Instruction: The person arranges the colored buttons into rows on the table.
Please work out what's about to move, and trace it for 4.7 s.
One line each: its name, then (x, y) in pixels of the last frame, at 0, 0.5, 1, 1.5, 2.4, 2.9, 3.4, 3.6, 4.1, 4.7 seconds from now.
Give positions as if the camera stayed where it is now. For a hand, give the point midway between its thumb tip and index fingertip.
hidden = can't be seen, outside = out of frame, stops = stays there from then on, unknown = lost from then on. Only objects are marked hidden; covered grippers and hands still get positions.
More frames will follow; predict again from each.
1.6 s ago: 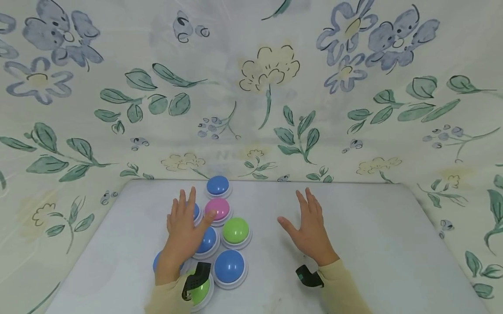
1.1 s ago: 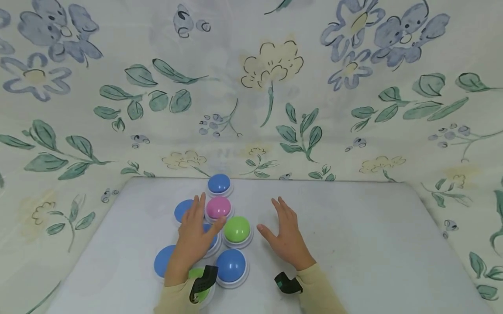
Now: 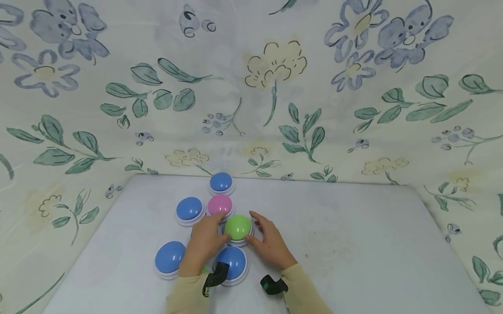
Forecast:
green dome button: (238, 229) (238, 229) (239, 230) (244, 225) (259, 217) (270, 214) (282, 210) (289, 209) (303, 207) (320, 207)
left hand: (215, 223) (218, 229) (219, 230) (223, 225) (238, 217) (248, 215) (260, 211) (267, 209) (281, 207) (298, 207)
right hand: (235, 222) (234, 226) (235, 227) (240, 223) (254, 215) (263, 212) (276, 209) (282, 209) (296, 207) (313, 207)

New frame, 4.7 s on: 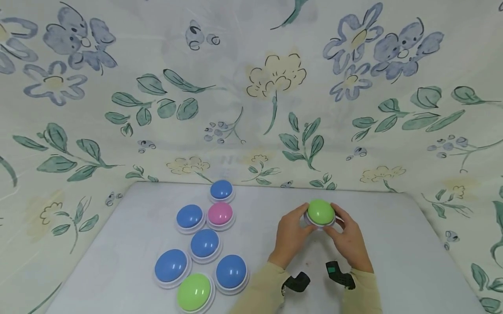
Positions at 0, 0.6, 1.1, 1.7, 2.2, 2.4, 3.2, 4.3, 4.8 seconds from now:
green dome button: (321, 214) (331, 216) (335, 219) (335, 222) stops
left hand: (299, 214) (310, 216) (314, 219) (314, 222) (313, 222) (312, 220) (281, 210) (213, 227) (203, 239)
right hand: (313, 214) (325, 216) (329, 220) (330, 222) (329, 222) (330, 221) (322, 209) (261, 220) (246, 230)

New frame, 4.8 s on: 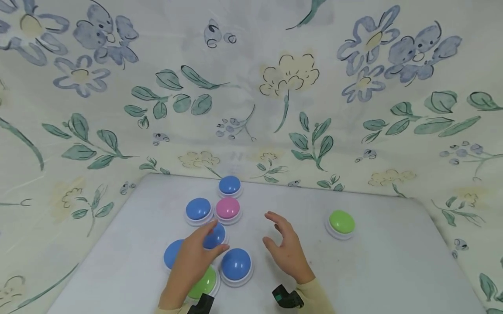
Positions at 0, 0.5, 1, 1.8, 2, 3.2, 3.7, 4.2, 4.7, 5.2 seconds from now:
blue dome button: (236, 266) (236, 266) (236, 266) (236, 265) (236, 266) (238, 260) (240, 256) (246, 249) (258, 243) (268, 237)
left hand: (211, 232) (213, 245) (218, 254) (221, 264) (220, 265) (221, 259) (223, 254) (228, 248) (240, 241) (249, 234)
right hand: (253, 225) (238, 234) (230, 244) (227, 257) (227, 260) (231, 254) (232, 251) (237, 246) (249, 240) (258, 234)

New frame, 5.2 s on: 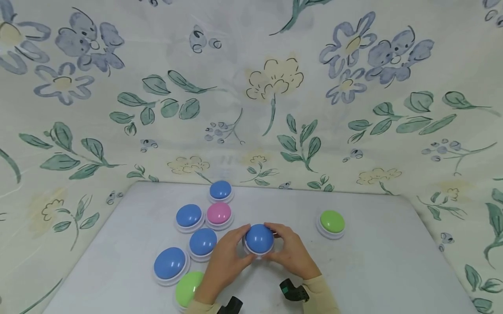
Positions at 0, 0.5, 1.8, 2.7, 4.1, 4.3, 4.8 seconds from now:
blue dome button: (259, 240) (269, 234) (291, 223) (299, 220) stops
left hand: (241, 238) (250, 232) (272, 222) (280, 219) stops
right hand: (250, 238) (260, 232) (282, 223) (291, 220) stops

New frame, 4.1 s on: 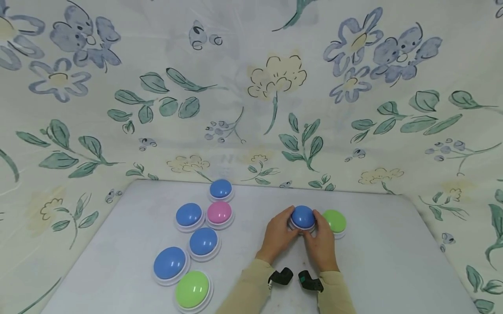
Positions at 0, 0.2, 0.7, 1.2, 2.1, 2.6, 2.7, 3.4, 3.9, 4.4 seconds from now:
left hand: (284, 217) (284, 216) (283, 217) (280, 213) (249, 206) (223, 207) (219, 207) (199, 204) stops
right hand: (296, 219) (295, 219) (294, 219) (293, 217) (271, 218) (250, 222) (247, 222) (226, 212) (219, 211) (216, 211)

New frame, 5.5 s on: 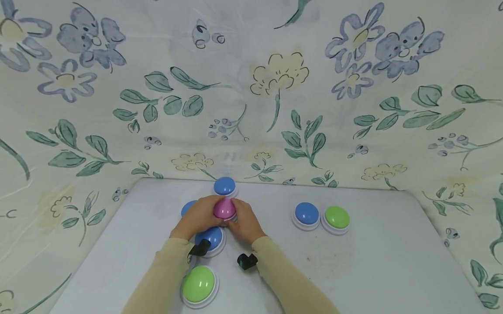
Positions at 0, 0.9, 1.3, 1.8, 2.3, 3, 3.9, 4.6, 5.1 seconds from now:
pink dome button: (225, 210) (230, 209) (237, 209) (245, 211) (253, 211) (264, 208) (271, 209) (274, 212) (276, 212)
left hand: (216, 209) (216, 206) (221, 208) (230, 210) (237, 209) (247, 206) (254, 208) (257, 210) (260, 210)
right hand: (217, 208) (223, 208) (229, 209) (237, 211) (245, 211) (256, 208) (263, 209) (266, 211) (269, 212)

